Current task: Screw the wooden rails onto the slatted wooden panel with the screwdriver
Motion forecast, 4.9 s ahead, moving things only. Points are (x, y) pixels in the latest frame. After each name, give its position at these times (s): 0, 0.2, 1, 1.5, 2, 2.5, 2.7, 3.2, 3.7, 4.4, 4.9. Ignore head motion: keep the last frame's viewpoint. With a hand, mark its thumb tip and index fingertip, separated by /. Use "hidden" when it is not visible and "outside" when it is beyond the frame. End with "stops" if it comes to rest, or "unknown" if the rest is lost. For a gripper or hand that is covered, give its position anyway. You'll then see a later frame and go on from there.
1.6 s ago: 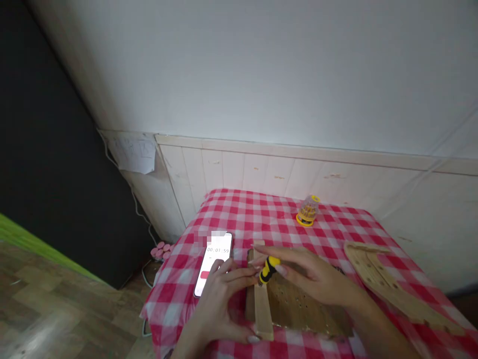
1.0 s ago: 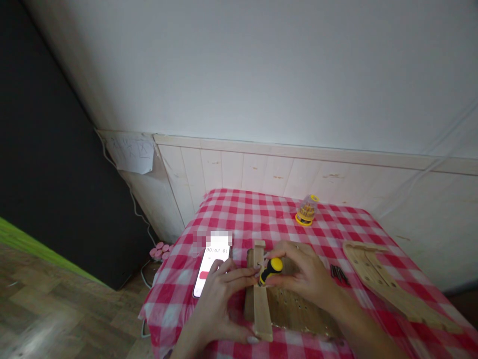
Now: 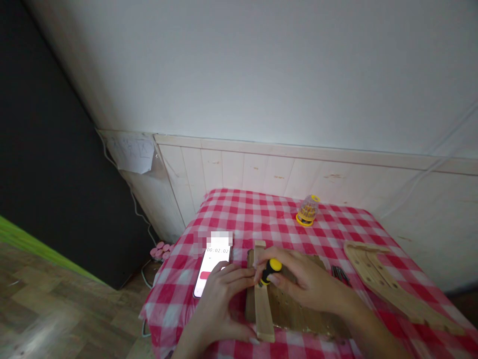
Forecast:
yellow and black screwdriver: (271, 269) (267, 268) (277, 268) (288, 248) (342, 227) (348, 269) (345, 272) (337, 272) (333, 268) (346, 271) (278, 274)
left hand: (264, 346)/(262, 282) (262, 344)/(260, 283) (265, 347)/(263, 282) (264, 342)/(263, 280) (260, 349)/(262, 280) (263, 346)/(263, 282) (264, 342)/(263, 282) (264, 331)/(264, 281) (260, 331)/(262, 279) (258, 329)/(262, 280) (245, 279)/(258, 267)
right hand: (263, 272)/(255, 268) (259, 269)/(256, 263) (260, 255)/(272, 267) (285, 232)/(290, 244) (349, 206)/(334, 212) (338, 264)/(341, 272) (340, 268)/(338, 273) (334, 270)/(332, 275) (331, 267)/(331, 275) (338, 268)/(336, 274) (274, 283)/(264, 276)

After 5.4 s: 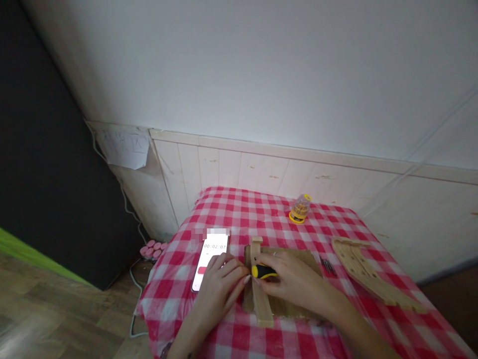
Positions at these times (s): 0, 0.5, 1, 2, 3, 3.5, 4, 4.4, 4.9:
yellow and black screwdriver: (264, 271) (268, 266) (269, 254) (265, 258) (270, 260) (270, 267) (271, 268) stops
left hand: (243, 271)/(249, 280) (245, 273)/(252, 279) (245, 274)/(256, 263) (247, 275)/(262, 265) stops
right hand: (260, 279)/(256, 275) (256, 272)/(256, 269) (266, 257)/(260, 249) (262, 260)/(252, 249) (268, 259)/(258, 252) (267, 266)/(253, 255) (268, 267)/(253, 255) (269, 272)/(251, 254) (269, 272)/(252, 255)

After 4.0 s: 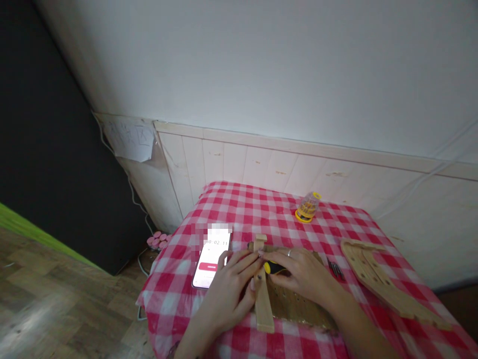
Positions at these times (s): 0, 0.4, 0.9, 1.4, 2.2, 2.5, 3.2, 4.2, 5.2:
yellow and black screwdriver: (274, 268) (275, 271) (274, 271) (273, 273) (274, 271) (284, 262) (275, 230) (272, 237) (274, 237)
right hand: (272, 267)/(256, 253) (272, 272)/(254, 252) (272, 272)/(255, 253) (272, 272)/(254, 253) (271, 271)/(253, 254) (273, 260)/(261, 243) (279, 221)/(263, 217) (275, 232)/(268, 229) (275, 233)/(274, 228)

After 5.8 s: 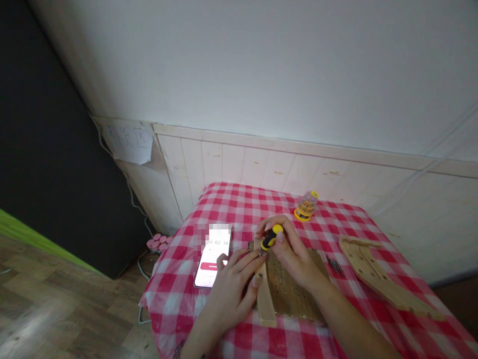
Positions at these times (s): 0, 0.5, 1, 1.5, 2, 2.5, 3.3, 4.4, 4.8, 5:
right hand: (277, 231)/(267, 233) (278, 228)/(256, 227) (272, 235)/(265, 232) (273, 236)/(264, 237) (277, 227)/(256, 230) (272, 227)/(259, 223) (274, 223)/(260, 229) (271, 227)/(261, 229) (282, 217)/(258, 212) (267, 229)/(255, 223)

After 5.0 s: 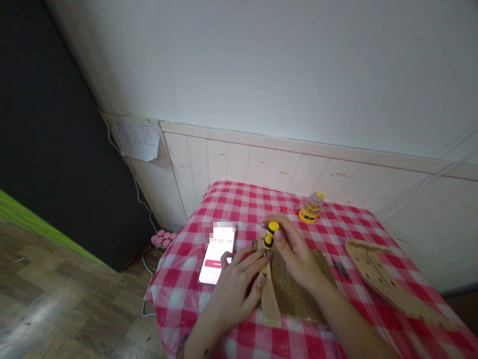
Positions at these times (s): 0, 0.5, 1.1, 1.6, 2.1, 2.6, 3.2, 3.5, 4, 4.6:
yellow and black screwdriver: (270, 235) (283, 230) (280, 235) (277, 236) (285, 233) (276, 237) (278, 235) (274, 238) (282, 232) (277, 239)
right hand: (274, 229)/(261, 222) (283, 221)/(276, 218) (277, 227)/(278, 227) (285, 225)/(268, 230) (282, 227)/(280, 227) (284, 228)/(270, 228) (287, 223)/(265, 230) (282, 231)/(268, 231) (285, 227)/(272, 224) (275, 236)/(272, 231)

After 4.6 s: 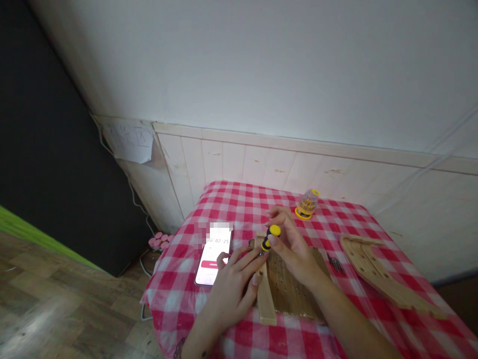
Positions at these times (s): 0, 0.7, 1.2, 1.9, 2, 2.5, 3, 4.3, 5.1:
left hand: (253, 271)/(269, 256) (254, 271)/(269, 256) (254, 272)/(269, 255) (253, 272)/(269, 256) (253, 272)/(269, 256) (253, 272)/(268, 254) (253, 273)/(269, 257) (280, 243)/(268, 241) (262, 279)/(267, 263)
right hand: (268, 234)/(267, 229) (278, 225)/(254, 228) (271, 235)/(269, 231) (287, 222)/(257, 224) (280, 227)/(254, 225) (274, 232)/(257, 230) (274, 233)/(265, 228) (277, 228)/(267, 220) (278, 230)/(262, 222)

